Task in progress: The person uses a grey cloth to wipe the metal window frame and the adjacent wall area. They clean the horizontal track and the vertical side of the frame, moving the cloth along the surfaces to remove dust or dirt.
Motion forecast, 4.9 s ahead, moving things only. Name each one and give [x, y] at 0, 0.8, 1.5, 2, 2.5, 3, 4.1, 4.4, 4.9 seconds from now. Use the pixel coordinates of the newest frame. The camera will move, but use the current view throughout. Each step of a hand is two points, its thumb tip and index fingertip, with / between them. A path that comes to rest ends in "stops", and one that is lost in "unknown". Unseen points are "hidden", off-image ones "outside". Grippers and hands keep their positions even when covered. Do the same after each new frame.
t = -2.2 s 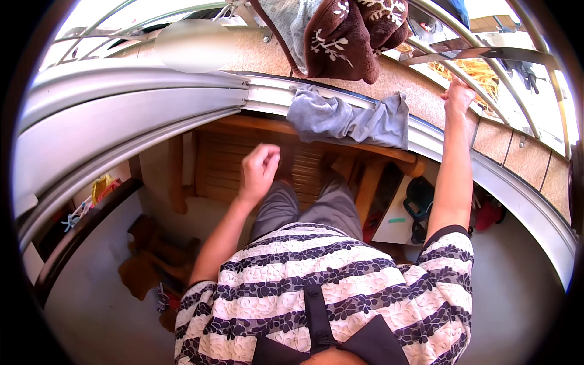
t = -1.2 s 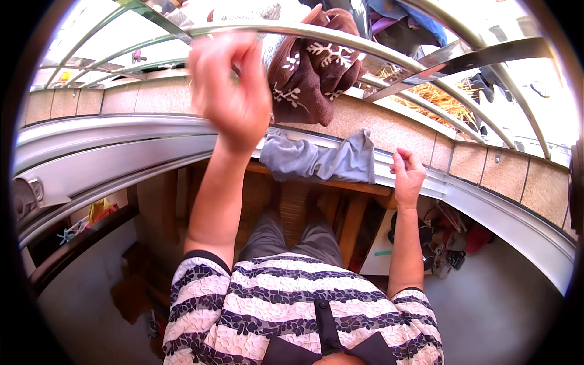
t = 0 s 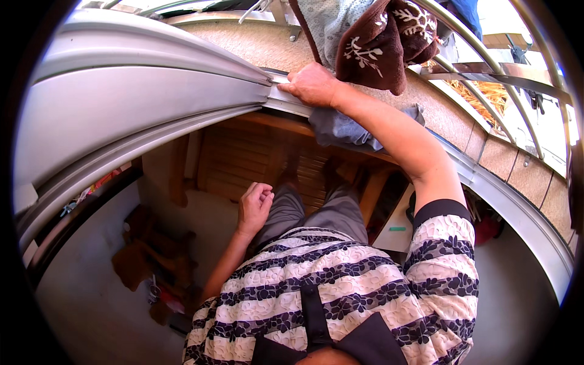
grey cloth: [345, 129] [345, 129] [356, 119] [292, 98] [349, 115] [306, 99] [329, 115] [332, 100] [424, 142]
left hand: [271, 193]/[270, 189] [284, 172]/[284, 167] [284, 174]/[283, 169] [274, 183]/[274, 178] [289, 172]/[289, 167] [273, 178]/[272, 172] [271, 182]/[269, 176] [271, 182]/[269, 176] [285, 171]/[284, 163]
right hand: [288, 89]/[291, 89] [437, 29]/[429, 28] [369, 134]/[391, 116] [292, 113]/[300, 100] [397, 137]/[400, 131] [315, 99]/[319, 95] [324, 65]/[332, 53] [285, 86]/[281, 77] [425, 140]/[428, 134]

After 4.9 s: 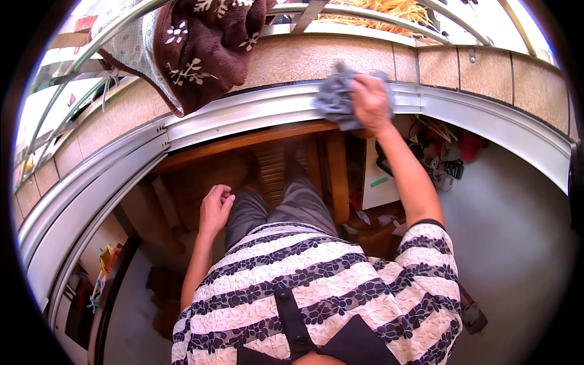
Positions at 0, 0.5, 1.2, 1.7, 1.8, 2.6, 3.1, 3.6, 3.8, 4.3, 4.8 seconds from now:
grey cloth: [345, 98] [304, 106] [240, 116] [286, 104] [267, 109] [257, 109] [248, 112] [239, 112] [237, 112] [242, 113] [250, 108]
left hand: [232, 198]/[228, 192] [240, 200]/[236, 194] [240, 208]/[236, 203] [236, 211]/[232, 206] [235, 214]/[231, 208] [200, 209]/[184, 206] [101, 164]/[65, 242] [102, 163]/[68, 240] [103, 162]/[65, 240] [104, 162]/[67, 240] [102, 166]/[69, 239]
right hand: [350, 94]/[349, 85] [292, 112]/[302, 106] [237, 120]/[241, 117] [244, 112]/[243, 103] [225, 117]/[225, 110] [211, 117]/[214, 113] [225, 118]/[221, 110] [191, 129]/[192, 126] [197, 126]/[199, 123] [200, 136]/[197, 129] [208, 131]/[209, 129]

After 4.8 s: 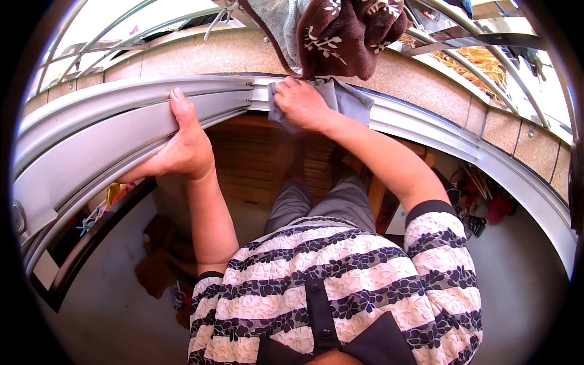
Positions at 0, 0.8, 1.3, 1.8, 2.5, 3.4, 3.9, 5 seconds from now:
grey cloth: [330, 100] [322, 102] [343, 111] [416, 133] [366, 118] [353, 115] [439, 141] [436, 145]
left hand: [177, 89]/[101, 150] [186, 89]/[102, 151] [170, 90]/[101, 153] [171, 93]/[103, 154] [152, 92]/[92, 156] [149, 91]/[90, 161] [140, 96]/[84, 169] [138, 103]/[86, 171]
right hand: [282, 105]/[284, 103] [276, 104]/[274, 100] [301, 107]/[300, 103] [385, 121]/[385, 117] [325, 116]/[326, 107] [317, 107]/[321, 105] [444, 144]/[446, 135] [438, 144]/[440, 138]

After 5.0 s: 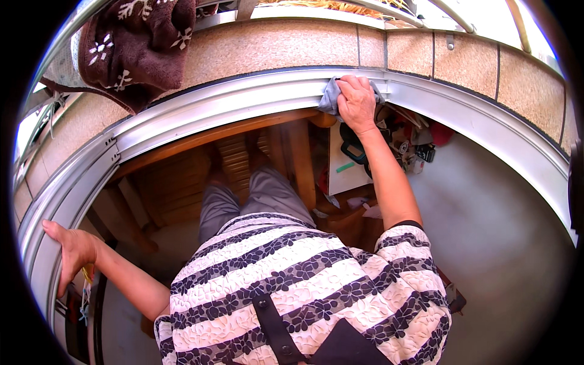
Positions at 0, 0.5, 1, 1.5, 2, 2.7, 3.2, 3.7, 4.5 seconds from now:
grey cloth: [335, 96] [337, 98] [335, 98] [270, 103] [344, 100] [226, 110] [319, 95] [196, 112] [262, 104]
right hand: [336, 93]/[336, 86] [340, 87]/[341, 73] [338, 88]/[337, 83] [215, 107]/[219, 107] [326, 87]/[331, 89] [181, 132]/[180, 125] [284, 80]/[288, 80] [133, 139]/[132, 131] [202, 119]/[201, 111]

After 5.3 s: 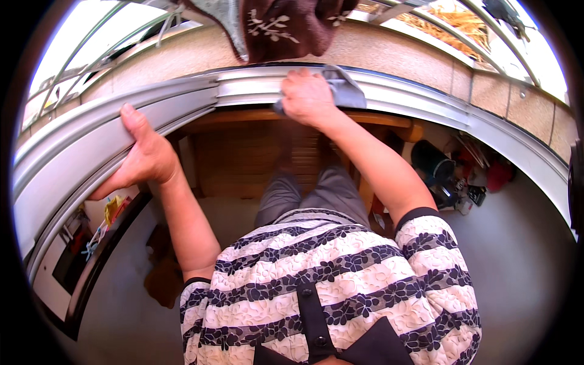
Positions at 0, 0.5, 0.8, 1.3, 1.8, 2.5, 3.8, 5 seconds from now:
grey cloth: [338, 91] [441, 129] [434, 119] [382, 112] [419, 135] [357, 161] [405, 125] [329, 110]
left hand: [129, 105]/[73, 181] [105, 135]/[74, 219] [103, 131]/[64, 217] [100, 122]/[67, 186] [218, 150]/[207, 143] [351, 152]/[365, 132] [385, 128]/[405, 119] [296, 125]/[316, 106]
right hand: [288, 96]/[289, 92] [446, 122]/[445, 118] [400, 111]/[401, 111] [334, 101]/[336, 93] [452, 133]/[449, 118] [339, 200]/[335, 182] [423, 130]/[425, 122] [356, 121]/[360, 115]

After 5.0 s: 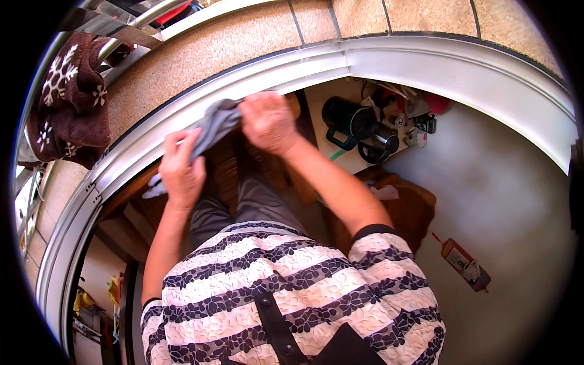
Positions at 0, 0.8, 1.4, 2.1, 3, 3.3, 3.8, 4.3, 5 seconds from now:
grey cloth: [214, 125] [314, 82] [170, 174] [227, 140] [203, 149] [162, 166] [173, 161] [172, 160] [170, 157]
left hand: [193, 158]/[198, 130] [300, 110]/[311, 92] [177, 210]/[169, 185] [226, 178]/[223, 148] [207, 186]/[203, 157] [167, 208]/[161, 184] [169, 197]/[161, 176] stops
right hand: [248, 118]/[248, 110] [328, 86]/[333, 79] [182, 149]/[186, 134] [238, 113]/[241, 103] [218, 122]/[220, 109] [177, 143]/[172, 129] [237, 93]/[244, 84] [240, 90]/[243, 86] [194, 142]/[185, 125]

